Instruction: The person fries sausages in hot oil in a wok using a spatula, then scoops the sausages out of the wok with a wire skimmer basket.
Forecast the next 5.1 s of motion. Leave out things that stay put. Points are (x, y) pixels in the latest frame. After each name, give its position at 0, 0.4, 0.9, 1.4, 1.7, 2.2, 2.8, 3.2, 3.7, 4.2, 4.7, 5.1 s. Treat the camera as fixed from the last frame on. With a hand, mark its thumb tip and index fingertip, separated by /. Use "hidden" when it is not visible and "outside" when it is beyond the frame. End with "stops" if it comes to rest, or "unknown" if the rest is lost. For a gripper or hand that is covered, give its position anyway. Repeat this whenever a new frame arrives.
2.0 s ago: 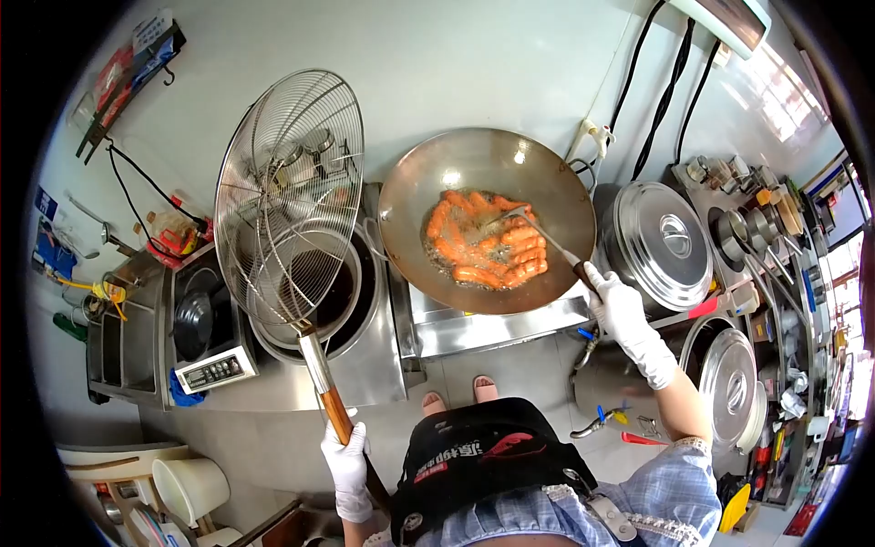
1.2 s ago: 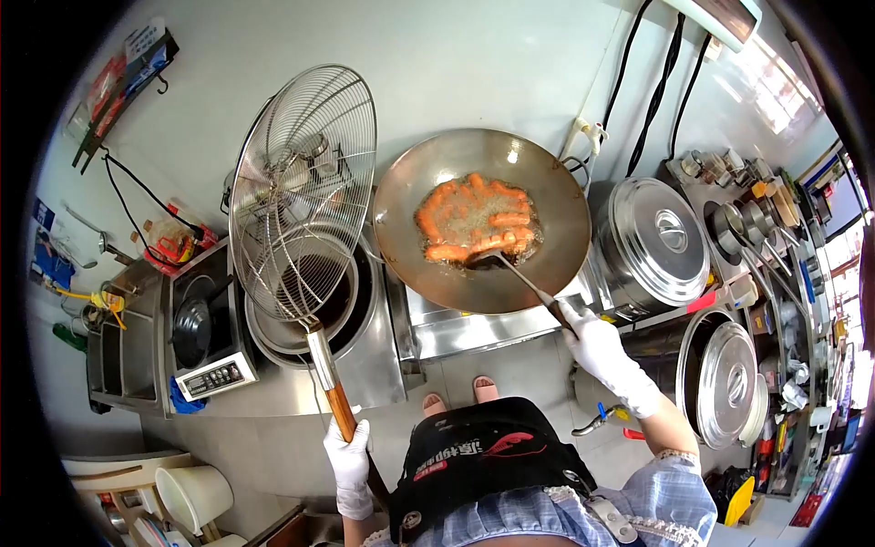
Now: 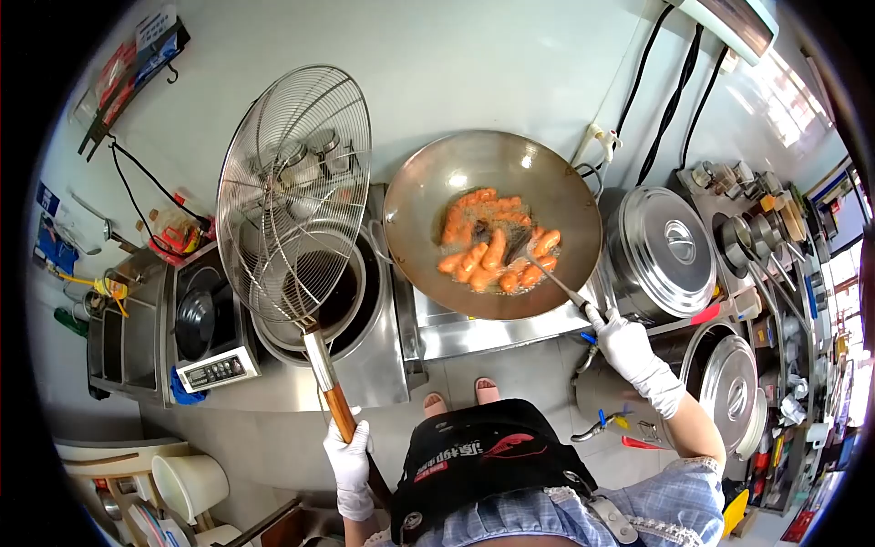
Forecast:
wire skimmer with wooden handle: (295, 237) (298, 234) (288, 242) (292, 244) (287, 247) (280, 249) (303, 235) (346, 214) (345, 211) (352, 213) (345, 215) (336, 220)
long metal spatula: (552, 276) (535, 256) (536, 233) (553, 282) (562, 272) (575, 262) (608, 253) (595, 257) (614, 246) (603, 279) (586, 302) (539, 291)
batch of small sausages: (496, 242) (487, 223) (488, 217) (493, 239) (496, 234) (494, 232) (497, 230) (504, 228) (504, 228) (506, 228) (503, 227) (501, 223)
left hand: (366, 422)/(357, 410) (363, 424)/(354, 411) (364, 427)/(355, 415) (366, 428)/(357, 415) (365, 430)/(355, 417) (362, 430)/(354, 417) (368, 425)/(358, 411) (385, 408)/(377, 394) (383, 407)/(376, 392) (385, 406)/(377, 392) (381, 409)/(373, 394) (379, 411)/(370, 397)
right hand: (608, 328)/(591, 303) (577, 305)/(569, 278) (576, 276)/(565, 250) (603, 328)/(589, 301) (612, 318)/(600, 290) (620, 317)/(614, 284) (653, 318)/(649, 282) (633, 315)/(630, 285) (650, 312)/(651, 279) (653, 342)/(651, 308) (639, 356)/(636, 322) (578, 339)/(574, 309)

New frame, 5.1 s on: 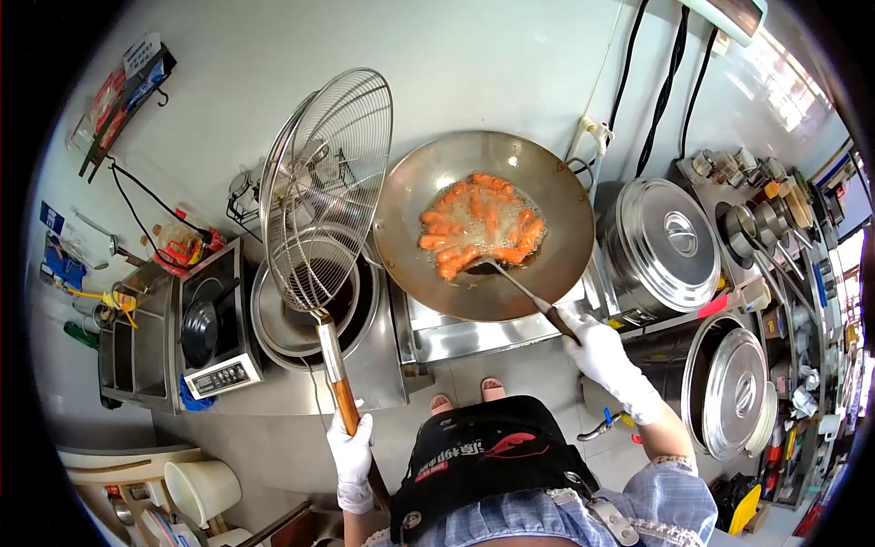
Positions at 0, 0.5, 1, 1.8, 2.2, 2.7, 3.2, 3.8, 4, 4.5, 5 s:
wire skimmer with wooden handle: (321, 230) (317, 237) (321, 238) (329, 224) (347, 220) (350, 220) (328, 227) (319, 234) (323, 233) (341, 195) (408, 172)
long metal spatula: (526, 291) (503, 221) (549, 269) (522, 226) (571, 250) (578, 298) (496, 267) (542, 237) (541, 265) (566, 260) (569, 299)
batch of small sausages: (481, 224) (474, 198) (488, 242) (482, 217) (483, 242) (473, 227) (465, 214) (481, 231) (480, 243) (469, 241) (485, 232)
left hand: (368, 414)/(360, 400) (369, 422)/(360, 410) (368, 422)/(360, 410) (364, 413)/(357, 400) (371, 404)/(366, 393) (372, 402)/(367, 390) (365, 411)/(360, 400) (362, 413)/(356, 402) (364, 415)/(357, 403) (344, 380)/(329, 354) (341, 326)/(331, 288)
right hand: (568, 340)/(563, 309) (545, 263)/(536, 242) (598, 320)/(587, 293) (561, 267)/(552, 247) (618, 312)/(615, 279) (631, 360)/(627, 323) (535, 314)/(532, 284) (586, 283)/(573, 258) (583, 322)/(573, 289) (626, 310)/(615, 278) (622, 347)/(616, 314)

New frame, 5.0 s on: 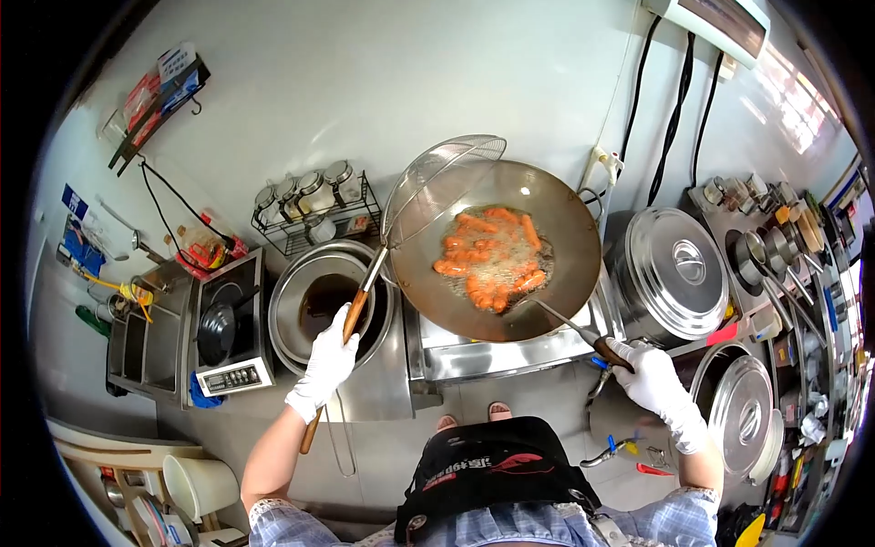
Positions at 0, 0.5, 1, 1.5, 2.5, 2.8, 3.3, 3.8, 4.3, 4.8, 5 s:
wire skimmer with wooden handle: (424, 198) (412, 183) (412, 195) (428, 188) (426, 190) (435, 199) (449, 200) (467, 234) (472, 267) (487, 278) (492, 282)
long metal spatula: (569, 323) (504, 276) (547, 254) (573, 307) (588, 267) (610, 278) (584, 326) (561, 313) (562, 304) (595, 248) (578, 260)
batch of small sausages: (492, 257) (483, 239) (501, 250) (495, 256) (495, 258) (503, 257) (503, 257) (523, 258) (526, 249) stops
left hand: (354, 337)/(347, 301) (350, 347)/(339, 312) (355, 361)/(342, 325) (362, 354)/(351, 319) (359, 344)/(346, 309) (358, 341)/(351, 305) (359, 327)/(356, 289) (400, 356)/(400, 334) (467, 368)/(468, 363) (485, 364)/(488, 361) (507, 357)/(510, 356)
right hand: (619, 370)/(614, 338) (536, 321)/(534, 298) (591, 296)/(579, 274) (620, 355)/(614, 326) (627, 327)/(629, 296) (647, 339)/(648, 307) (627, 374)/(623, 343) (593, 366)/(592, 340) (595, 356)/(594, 326) (603, 294)/(611, 277) (584, 296)/(581, 287)

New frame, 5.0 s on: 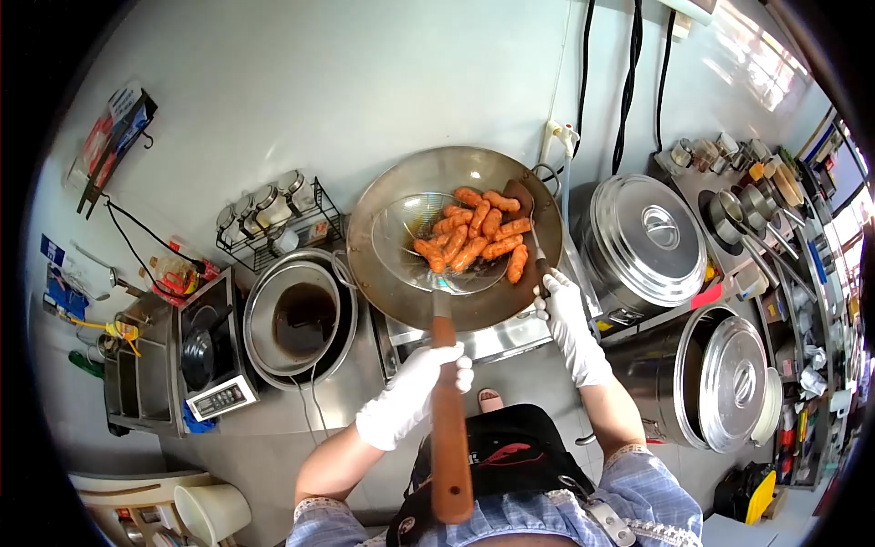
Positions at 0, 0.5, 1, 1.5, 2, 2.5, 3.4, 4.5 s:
wire skimmer with wooden handle: (437, 273) (442, 272) (452, 271) (446, 277) (406, 259) (401, 264) (392, 270) (412, 289)
long metal spatula: (535, 239) (513, 228) (574, 232) (581, 249) (527, 254) (503, 307) (534, 298) (542, 212)
batch of small sausages: (473, 232) (467, 226) (472, 222) (470, 227) (439, 201) (433, 206) (421, 213) (441, 229)
left hand: (462, 349)/(466, 347) (454, 354)/(459, 353) (460, 350)/(471, 337) (430, 358)/(452, 344) (371, 362)/(398, 345) (371, 367)/(390, 352) (363, 370)/(383, 355) (386, 405)/(410, 387)
right hand: (545, 275)/(542, 266) (539, 291)/(544, 271) (586, 292)/(586, 269) (596, 299)/(594, 279) (546, 285)/(539, 279) (526, 311)/(519, 319) (587, 315)/(570, 319) (583, 285)/(572, 256)

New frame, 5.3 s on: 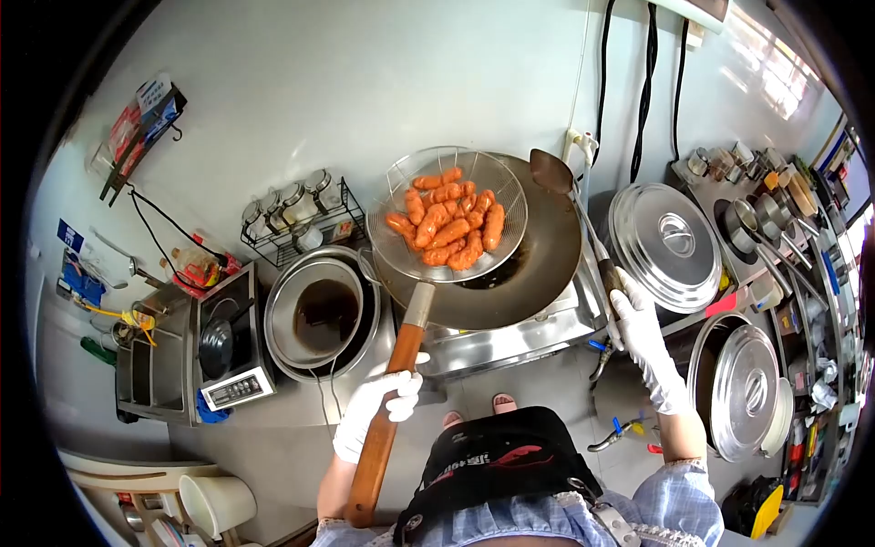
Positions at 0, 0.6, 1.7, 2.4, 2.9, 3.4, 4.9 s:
wire skimmer with wooden handle: (432, 271) (423, 247) (443, 283) (446, 275) (445, 273) (444, 275) (423, 312)
long metal spatula: (589, 230) (584, 254) (578, 246) stops
batch of small sausages: (446, 220) (444, 191) (456, 234) (460, 224) (459, 223) (458, 224) (434, 265)
left hand: (405, 374)/(424, 356) (389, 371)/(407, 349) (430, 387)/(441, 378) (432, 384)/(440, 367) (428, 381)/(436, 366) (427, 381)/(434, 364) (405, 416)/(426, 395)
right hand: (614, 294)/(608, 269) (606, 310)/(603, 289) (607, 303)/(604, 282) (606, 303)/(604, 281) (605, 303)/(603, 283) (603, 304)/(601, 284) (605, 295)/(597, 281)

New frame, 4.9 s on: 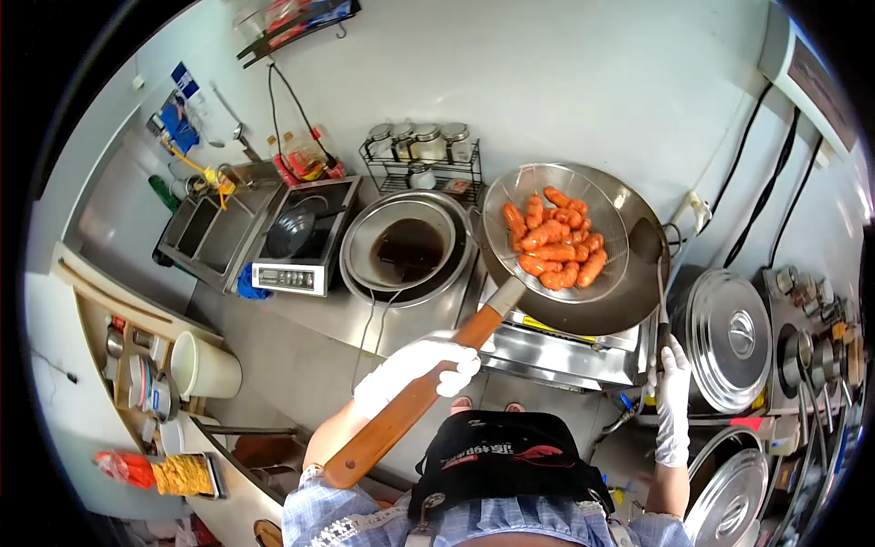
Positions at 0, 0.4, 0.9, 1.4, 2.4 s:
wire skimmer with wooden handle: (526, 273) (424, 263) (302, 248) (349, 259) (368, 268)
long metal spatula: (662, 297) (638, 250) (439, 259) (405, 286) (421, 290)
batch of small sausages: (555, 239) (454, 215) (320, 202) (362, 222) (379, 227)
left hand: (466, 356)/(488, 349) (350, 362)/(383, 353) (260, 342)/(285, 329) (317, 330)/(337, 323) (347, 332)/(364, 331)
right hand: (667, 347)/(665, 332) (663, 315)/(645, 301) (458, 290)/(455, 287) (415, 293)/(407, 297) (432, 295)/(426, 302)

